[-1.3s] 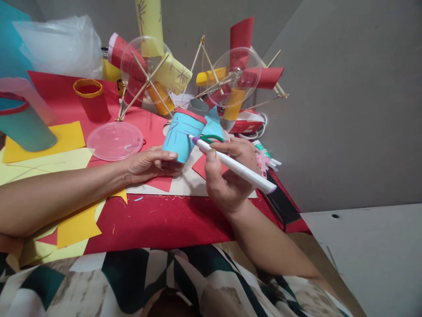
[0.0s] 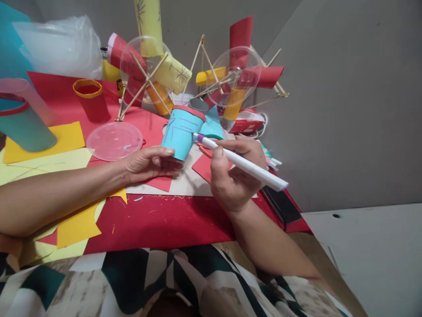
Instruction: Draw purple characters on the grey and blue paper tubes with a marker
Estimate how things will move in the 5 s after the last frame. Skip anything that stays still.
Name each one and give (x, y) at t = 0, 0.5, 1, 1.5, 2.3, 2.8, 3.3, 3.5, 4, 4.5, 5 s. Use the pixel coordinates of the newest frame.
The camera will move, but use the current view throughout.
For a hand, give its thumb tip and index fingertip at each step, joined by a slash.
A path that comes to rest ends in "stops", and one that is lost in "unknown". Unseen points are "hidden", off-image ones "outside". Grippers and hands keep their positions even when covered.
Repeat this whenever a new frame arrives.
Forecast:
white marker with purple tip: (241, 162) (242, 160) (242, 162) (240, 168) (227, 172) (232, 168) (240, 170) (232, 165) (230, 171) (219, 174) (216, 173)
left hand: (174, 151)/(162, 159) (174, 150)/(177, 152) (173, 150)/(179, 150) (172, 149)/(178, 149) (179, 157)/(181, 155) (180, 156)/(179, 154) (177, 153)/(171, 157) (180, 155)/(181, 153) stops
right hand: (215, 151)/(212, 149) (218, 149)/(216, 147) (218, 150)/(214, 148) (212, 156)/(209, 158) (204, 159)/(200, 160) (206, 156)/(204, 158) (212, 156)/(209, 156) (208, 154)/(205, 153) (205, 159)/(201, 161) (196, 162)/(192, 163) (195, 162)/(191, 164)

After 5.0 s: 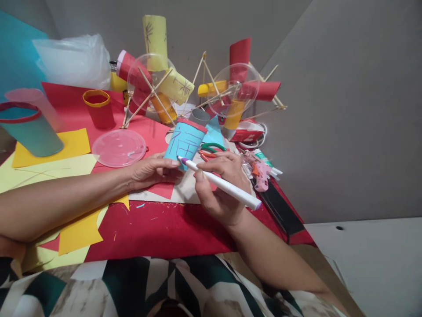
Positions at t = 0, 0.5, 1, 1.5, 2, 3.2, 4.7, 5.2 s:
white marker with purple tip: (219, 182) (231, 179) (239, 177) (260, 146) (257, 146) (243, 156) (237, 152) (243, 151)
small blue paper tube with purple drawings: (185, 144) (182, 142) (181, 139) (189, 149) (203, 153) (190, 153) (186, 147) (184, 145)
left hand: (182, 165)/(182, 163) (176, 161)/(178, 162) (174, 157)/(180, 156) (176, 164)/(183, 163) (182, 162)/(185, 164) (183, 177)/(179, 138) (184, 171)/(171, 131) (180, 170)/(168, 130)
right hand: (198, 170)/(195, 173) (207, 167)/(205, 170) (213, 165)/(211, 166) (241, 141)/(246, 125) (228, 137)/(232, 128) (216, 145)/(223, 138) (209, 151)/(219, 140) (217, 151)/(228, 136)

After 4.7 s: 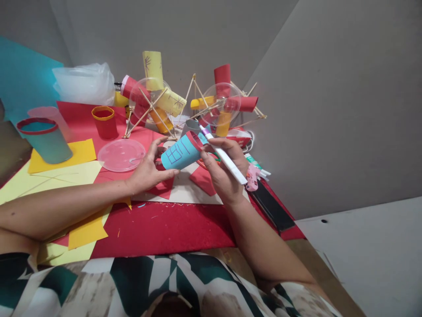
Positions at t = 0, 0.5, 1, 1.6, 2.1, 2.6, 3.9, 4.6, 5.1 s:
white marker with purple tip: (222, 153) (226, 151) (223, 155) (221, 155) (226, 153) (231, 150) (221, 164) (252, 152) (241, 156)
small blue paper tube with purple drawings: (181, 151) (180, 150) (178, 151) (178, 153) (179, 151) (180, 155) (189, 181) (180, 151) (137, 123)
left hand: (181, 172)/(168, 139) (177, 172)/(166, 138) (176, 173)/(167, 140) (175, 174)/(167, 140) (178, 173)/(167, 140) (178, 174)/(170, 148) (182, 180)/(181, 180) (170, 141)/(159, 141) (134, 121)/(133, 124)
right hand: (200, 153)/(207, 143) (206, 152)/(213, 140) (207, 154)/(214, 141) (204, 156)/(209, 139) (205, 154)/(215, 135) (207, 150)/(221, 129) (197, 170)/(196, 153) (229, 151)/(240, 131) (217, 153)/(226, 135)

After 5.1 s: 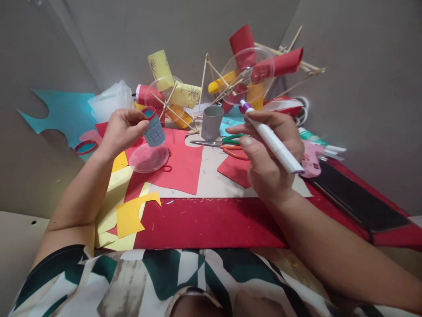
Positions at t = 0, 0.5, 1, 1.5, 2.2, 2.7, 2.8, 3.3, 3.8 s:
white marker with purple tip: (270, 138) (259, 143) (283, 136) (307, 131) outside (414, 102) (418, 101) outside (415, 114)
small blue paper tube with purple drawings: (152, 128) (157, 132) (161, 136) (175, 137) (249, 107) (242, 116) (240, 117) (237, 118) hidden
right hand: (238, 140)/(246, 117) (228, 147)/(231, 124) (248, 135)/(261, 110) (270, 126)/(281, 101) (364, 94)/(404, 51) (350, 99)/(390, 55) (356, 97)/(391, 56) (357, 101)/(401, 56) (327, 114)/(393, 64)

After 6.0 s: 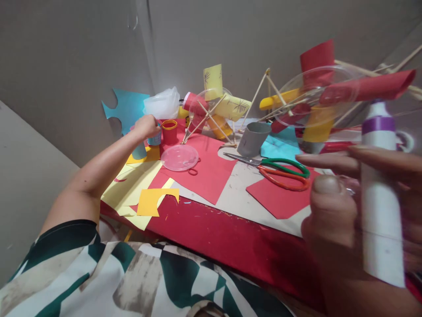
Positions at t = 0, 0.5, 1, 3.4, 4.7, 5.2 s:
white marker with purple tip: (381, 194) (383, 198) (346, 191) (276, 186) (303, 178) (311, 160)
larger plain blue paper tube with red rim: (138, 151) (138, 151) (134, 147) (227, 170) (234, 170) (230, 176)
pink paper tube: (142, 130) (142, 130) (142, 130) (148, 138) (141, 141) (141, 141)
left hand: (157, 133)/(156, 132) (145, 116)/(143, 108) (140, 142)/(121, 120) (139, 125)/(135, 132) (240, 192)/(246, 154) (231, 179)/(240, 179)
right hand: (309, 175)/(323, 148) (308, 186)/(340, 153) (278, 176)/(299, 149) (242, 173)/(246, 160) (260, 166)/(270, 152) (277, 153)/(285, 134)

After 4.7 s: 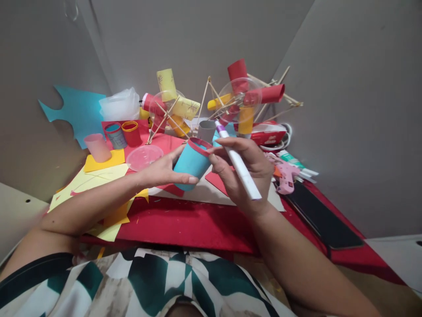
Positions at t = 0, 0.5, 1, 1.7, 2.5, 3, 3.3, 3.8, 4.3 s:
white marker with purple tip: (237, 161) (240, 147) (221, 149) (229, 149) (229, 149) (222, 159) (238, 160) (228, 171) (218, 181)
larger plain blue paper tube with red rim: (192, 164) (191, 170) (197, 176) (197, 173) (195, 169) (191, 176) (192, 171) (189, 165) (183, 161)
left hand: (198, 182)/(201, 149) (190, 171)/(199, 171) (196, 171)/(207, 175) (200, 183)/(205, 173) (198, 178)/(201, 163) (199, 190)/(200, 165) (196, 185)/(194, 163) (191, 175)/(193, 163) (185, 168)/(189, 161)
right hand: (209, 157)/(214, 144) (219, 144)/(223, 129) (203, 148)/(206, 138) (212, 144)/(214, 136) (202, 150)/(210, 138) (193, 162)/(198, 151) (212, 151)/(216, 139) unknown

